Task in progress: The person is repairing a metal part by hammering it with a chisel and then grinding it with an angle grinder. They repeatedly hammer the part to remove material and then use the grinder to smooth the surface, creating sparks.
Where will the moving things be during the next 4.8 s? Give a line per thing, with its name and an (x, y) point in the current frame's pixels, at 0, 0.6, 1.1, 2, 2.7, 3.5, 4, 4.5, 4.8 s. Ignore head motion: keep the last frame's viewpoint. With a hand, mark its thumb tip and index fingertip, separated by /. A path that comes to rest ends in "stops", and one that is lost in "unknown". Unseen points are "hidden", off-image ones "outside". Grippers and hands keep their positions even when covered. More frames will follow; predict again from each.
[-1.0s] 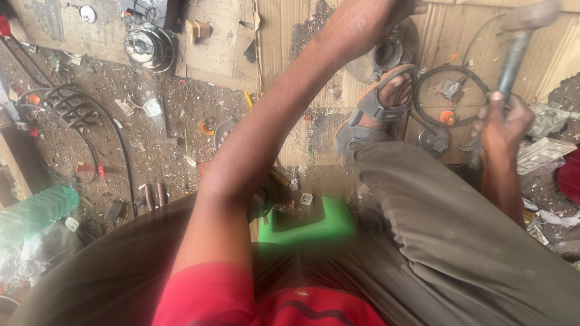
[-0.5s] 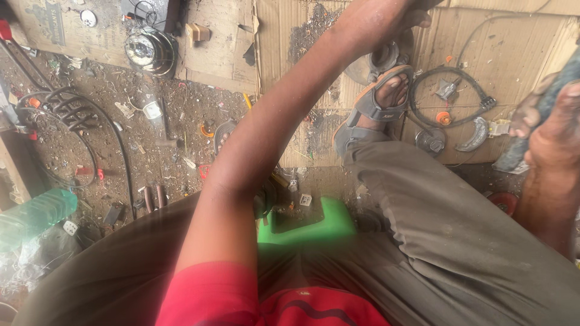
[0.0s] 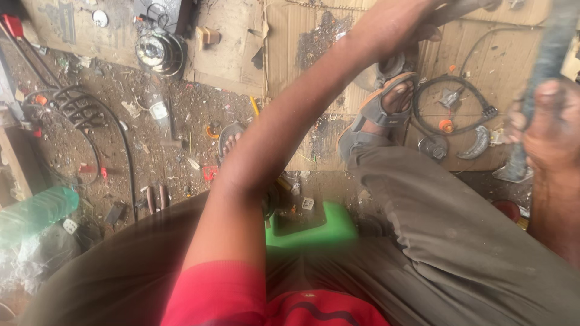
hammer with metal handle: (548, 63) (556, 97) (562, 81) (551, 110) (466, 73) (387, 63) stops
dark steel chisel: (453, 12) (463, 6) (471, 7) outside (280, 44) (257, 71) (257, 79) (264, 84) (264, 84)
round flanged metal part: (388, 63) (388, 63) (388, 63) (388, 63) (304, 25) (301, 5) (303, 5) (361, 34) (376, 42)
left hand: (449, 6)/(446, 0) outside/(467, 0) (458, 16)/(467, 1) (434, 8)/outside (292, 31)/(280, 17) (270, 76)/(255, 66) (288, 68)/(280, 59) (318, 65)/(333, 50) (330, 45)/(351, 43)
right hand: (554, 91)/(527, 108) (555, 86)/(528, 105) (556, 78)/(528, 98) (555, 78)/(526, 99) (476, 94)/(482, 108) (343, 29)/(352, 0) (323, 22)/(331, 14) (394, 46)/(380, 41) (406, 68)/(393, 52)

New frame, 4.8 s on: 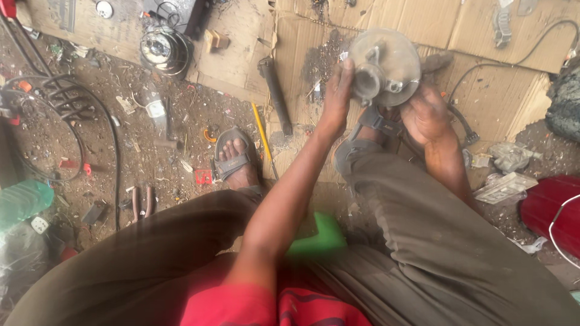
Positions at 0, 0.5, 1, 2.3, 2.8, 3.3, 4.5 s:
round flanged metal part: (383, 68) (391, 76) (399, 76) (395, 127) (396, 134) (400, 133) (380, 92)
left hand: (342, 66)/(358, 67) (374, 84)/(356, 62) (383, 88)/(362, 63) (369, 86)/(423, 110) (377, 98)/(427, 120) (376, 91)/(405, 93) (364, 81)/(360, 76)
right hand: (408, 92)/(396, 78) (424, 104)/(407, 90) (438, 114)/(425, 111) (425, 134)/(437, 86) (417, 146)/(429, 98) (425, 149)/(434, 106) (415, 97)/(422, 63)

